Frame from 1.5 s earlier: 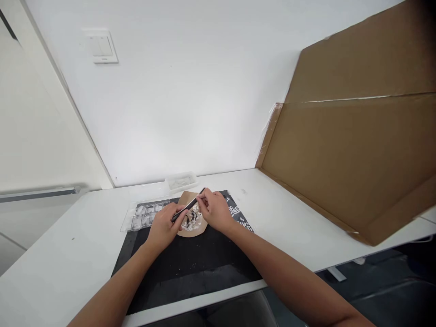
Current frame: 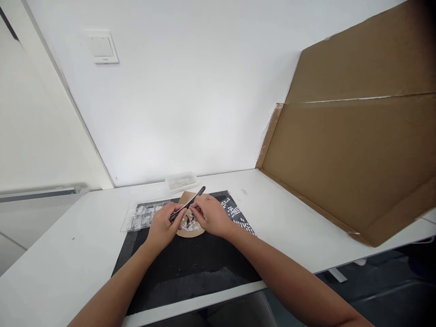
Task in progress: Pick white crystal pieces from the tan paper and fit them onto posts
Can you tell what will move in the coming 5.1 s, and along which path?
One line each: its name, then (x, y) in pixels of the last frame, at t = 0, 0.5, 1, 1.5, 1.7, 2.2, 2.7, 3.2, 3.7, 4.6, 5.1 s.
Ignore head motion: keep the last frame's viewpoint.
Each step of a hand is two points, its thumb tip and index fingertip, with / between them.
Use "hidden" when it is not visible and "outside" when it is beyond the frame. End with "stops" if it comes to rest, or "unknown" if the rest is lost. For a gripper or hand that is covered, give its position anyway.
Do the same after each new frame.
right hand: (192, 208)/(194, 211) (194, 204)/(197, 208) (195, 205)/(196, 207) (199, 200)/(200, 203) (195, 203)/(197, 206) (195, 203)/(196, 206) (194, 206)/(196, 208) (194, 204)/(196, 208) (196, 202)/(198, 206) (201, 195)/(203, 199) (201, 196)/(203, 199)

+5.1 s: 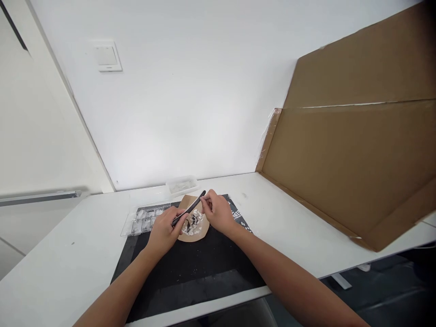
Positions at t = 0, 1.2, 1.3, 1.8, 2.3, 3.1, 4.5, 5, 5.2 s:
right hand: (202, 200)/(204, 203) (200, 202)/(202, 205) (195, 207)/(198, 210) (195, 208)/(197, 211) (200, 202)/(202, 206) (197, 205)/(199, 207) (203, 200)/(204, 203) stops

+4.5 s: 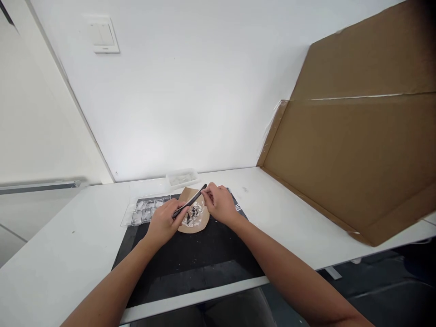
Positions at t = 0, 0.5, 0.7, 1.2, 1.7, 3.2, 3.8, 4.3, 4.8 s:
right hand: (203, 191)/(205, 195) (202, 193)/(204, 196) (203, 192)/(205, 195) (205, 190)/(207, 193) (204, 190)/(206, 194) (192, 204)/(195, 207) stops

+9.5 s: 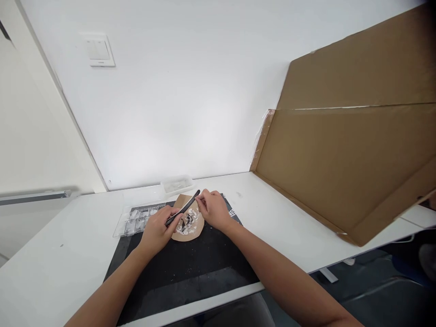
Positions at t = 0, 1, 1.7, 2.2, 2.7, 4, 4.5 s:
right hand: (197, 199)/(199, 201) (189, 208)/(191, 210) (191, 207)/(192, 209) (191, 204)/(196, 207) (194, 201)/(200, 206) (193, 204)/(195, 209) (194, 203)/(196, 208)

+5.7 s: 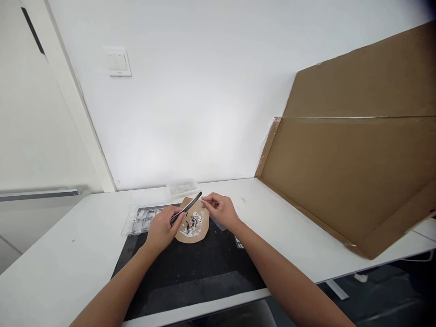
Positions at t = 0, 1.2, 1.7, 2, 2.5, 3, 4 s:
black curved strip: (187, 208) (190, 211) (189, 211) (188, 210) (182, 202) (176, 194) (183, 196)
left hand: (183, 214)/(183, 214) (186, 218)/(187, 216) (186, 217)/(186, 215) (185, 218)/(185, 213) (181, 213)/(177, 218) (173, 208)/(170, 217) (174, 207)/(172, 211)
right hand: (202, 201)/(201, 201) (198, 206)/(202, 208) (206, 199)/(210, 203) (194, 210)/(197, 212) (208, 199)/(210, 202) (204, 203)/(206, 205) (207, 200)/(207, 200)

